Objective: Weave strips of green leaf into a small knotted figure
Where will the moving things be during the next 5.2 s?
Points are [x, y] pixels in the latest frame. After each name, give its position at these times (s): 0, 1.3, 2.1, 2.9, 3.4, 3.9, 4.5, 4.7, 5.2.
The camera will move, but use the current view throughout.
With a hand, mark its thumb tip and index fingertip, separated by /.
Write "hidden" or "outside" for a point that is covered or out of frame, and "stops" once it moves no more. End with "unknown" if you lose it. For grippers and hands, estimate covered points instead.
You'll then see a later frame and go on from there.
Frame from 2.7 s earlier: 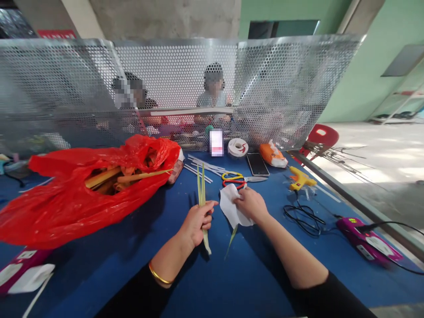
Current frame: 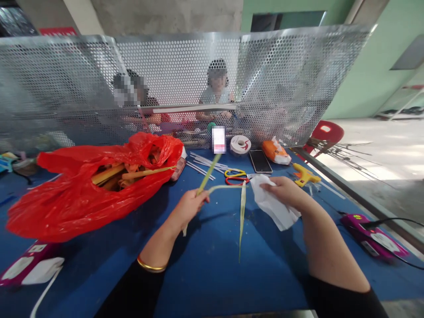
white tissue: [274, 203] [255, 218] [263, 204] hidden hidden [260, 208] stops
bunch of green leaf strips: [200, 192] [198, 185] [192, 192] [188, 218] [202, 207] stops
single green leaf strip: [242, 216] [226, 204] hidden hidden hidden hidden hidden hidden hidden
small bunch of green leaves: hidden hidden hidden hidden [132, 167] [239, 144] [186, 145] [189, 145] [198, 144]
left hand: [212, 192]/[209, 202] [207, 192]/[208, 193] [195, 199]/[192, 199] [206, 207]/[203, 207] [208, 210]/[203, 207] [208, 211]/[203, 206] [209, 214]/[204, 207] [210, 215]/[203, 206] [207, 212]/[203, 205]
right hand: [259, 187]/[260, 195] [234, 208]/[240, 214] [246, 196]/[249, 193] unknown

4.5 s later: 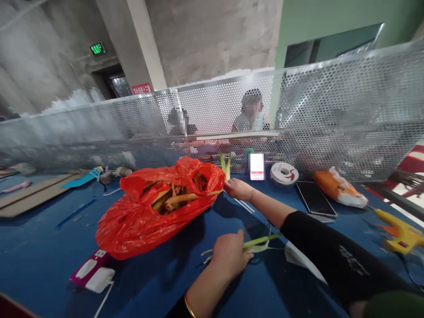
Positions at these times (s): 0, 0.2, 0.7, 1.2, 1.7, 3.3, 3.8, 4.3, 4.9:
bunch of green leaf strips: [246, 246] [246, 245] [245, 243] [246, 242] [244, 241] [248, 248] [247, 252] [250, 254] [247, 244]
small bunch of green leaves: [227, 170] [230, 170] [241, 171] [334, 190] [320, 168] [323, 187] stops
thick bunch of green leaves: hidden hidden hidden hidden hidden hidden hidden [158, 187] [380, 100]
left hand: [252, 257]/[244, 244] [253, 259]/[244, 243] [250, 254]/[243, 241] [250, 249]/[243, 243] [249, 250]/[243, 244] [255, 260]/[245, 246] [257, 265]/[244, 244] [258, 266]/[248, 249] [250, 254]/[245, 243]

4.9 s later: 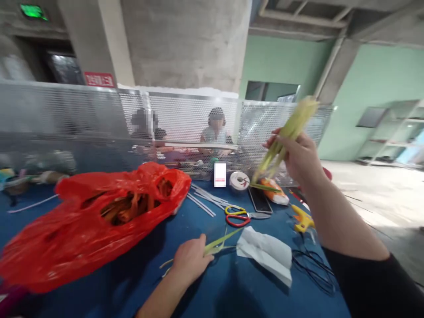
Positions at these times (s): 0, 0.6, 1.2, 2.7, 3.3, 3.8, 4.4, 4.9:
bunch of green leaf strips: [208, 248] [209, 239] [218, 245] [239, 220] [237, 224] stops
thick bunch of green leaves: [286, 137] [269, 186] [270, 194] stops
left hand: [210, 258]/[206, 248] [215, 244]/[207, 249] [221, 221]/[230, 239] [215, 224]/[214, 220] [222, 234]/[215, 229] [215, 226]/[212, 226] [207, 218]/[201, 222] [210, 220]/[209, 213]
right hand: [272, 140]/[266, 136] [258, 179]/[259, 175] [238, 221]/[234, 227] [267, 213]/[270, 215] [268, 218]/[268, 217] [268, 219]/[267, 218] [265, 219]/[265, 217] [257, 222]/[259, 223]

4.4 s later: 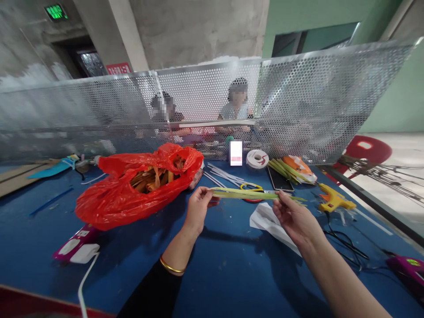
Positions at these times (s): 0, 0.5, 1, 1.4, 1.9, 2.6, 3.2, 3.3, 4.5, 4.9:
bunch of green leaf strips: [244, 194] [243, 197] [209, 212] [214, 249] [203, 230] [190, 210] [218, 218] [220, 218] [208, 220] [211, 211]
red plastic bag of leaves: [140, 185] [140, 185] [140, 185] [140, 185] [128, 182] [114, 177] stops
red and yellow scissors: [260, 191] [260, 191] [260, 191] [260, 191] [260, 191] [260, 191] [260, 191] [260, 191] [260, 192] [270, 206]
left hand: [215, 190]/[211, 193] [218, 192]/[219, 186] [193, 178]/[194, 185] [230, 199]/[231, 208] unknown
right hand: [278, 194]/[278, 192] [268, 196]/[271, 197] [251, 208]/[246, 212] [225, 193]/[220, 193] [210, 200]/[208, 196] [219, 191]/[216, 192] [248, 203]/[246, 203] [248, 203]/[246, 203] [245, 191]/[246, 186] [271, 211]/[263, 210]

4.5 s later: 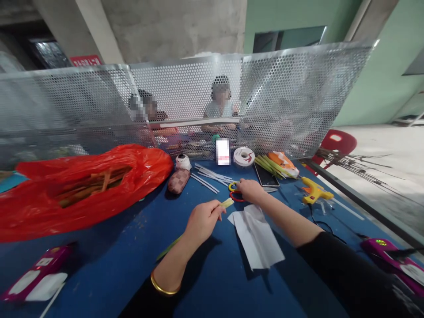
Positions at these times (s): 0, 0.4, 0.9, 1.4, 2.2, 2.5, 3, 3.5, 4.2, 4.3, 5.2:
bunch of green leaf strips: [195, 228] [199, 218] [202, 216] [203, 218] [204, 218] [205, 218] [211, 221] [212, 221] [212, 222] [212, 223] [214, 225]
red and yellow scissors: [248, 191] [258, 204] [272, 212] [311, 241] [259, 239] [259, 239] [255, 239] [255, 238] [256, 240] [255, 240] [255, 244]
left hand: [222, 206]/[225, 216] [218, 202]/[222, 211] [221, 201]/[225, 207] [223, 201]/[223, 212] [225, 201]/[227, 209] [225, 201]/[226, 208] [234, 207]/[233, 216] [234, 207]/[235, 213] [235, 209]/[238, 215] [235, 210]/[238, 214] [239, 212]/[239, 218]
right hand: [234, 191]/[234, 186] [259, 209]/[252, 208] [273, 218]/[275, 210] [295, 246]/[302, 251] [249, 251]/[248, 223] [248, 251]/[247, 224] [244, 252]/[245, 226] [246, 251]/[244, 226] [246, 242]/[244, 232] stops

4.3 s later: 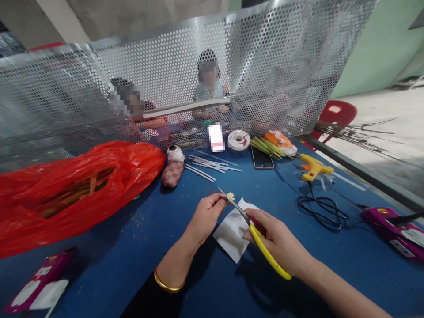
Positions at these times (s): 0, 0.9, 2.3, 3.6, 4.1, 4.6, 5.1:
white tissue: [233, 232] [233, 232] [233, 232] [210, 188] [239, 224] [233, 232] [233, 232]
bunch of green leaf strips: [207, 215] [209, 217] [206, 217] [181, 206] [216, 228] [179, 223] [181, 226]
red and yellow scissors: [253, 226] [253, 230] [274, 195] [278, 193] stops
small leaf offcut: hidden hidden [227, 188] [227, 188] [227, 188] [226, 187] [233, 223]
small leaf offcut: hidden hidden [239, 192] [246, 200] [237, 216] [224, 237] [224, 237]
left hand: [229, 199]/[234, 202] [234, 200]/[236, 206] [222, 202]/[221, 210] [201, 196]/[203, 197] [249, 247]/[246, 245] [218, 213]/[211, 211] [214, 214]/[211, 204]
right hand: [242, 231]/[242, 221] [245, 232]/[244, 221] [273, 196]/[281, 193] [251, 195]/[248, 197] [248, 198]/[244, 201] [231, 192]/[228, 195] [232, 184]/[229, 185]

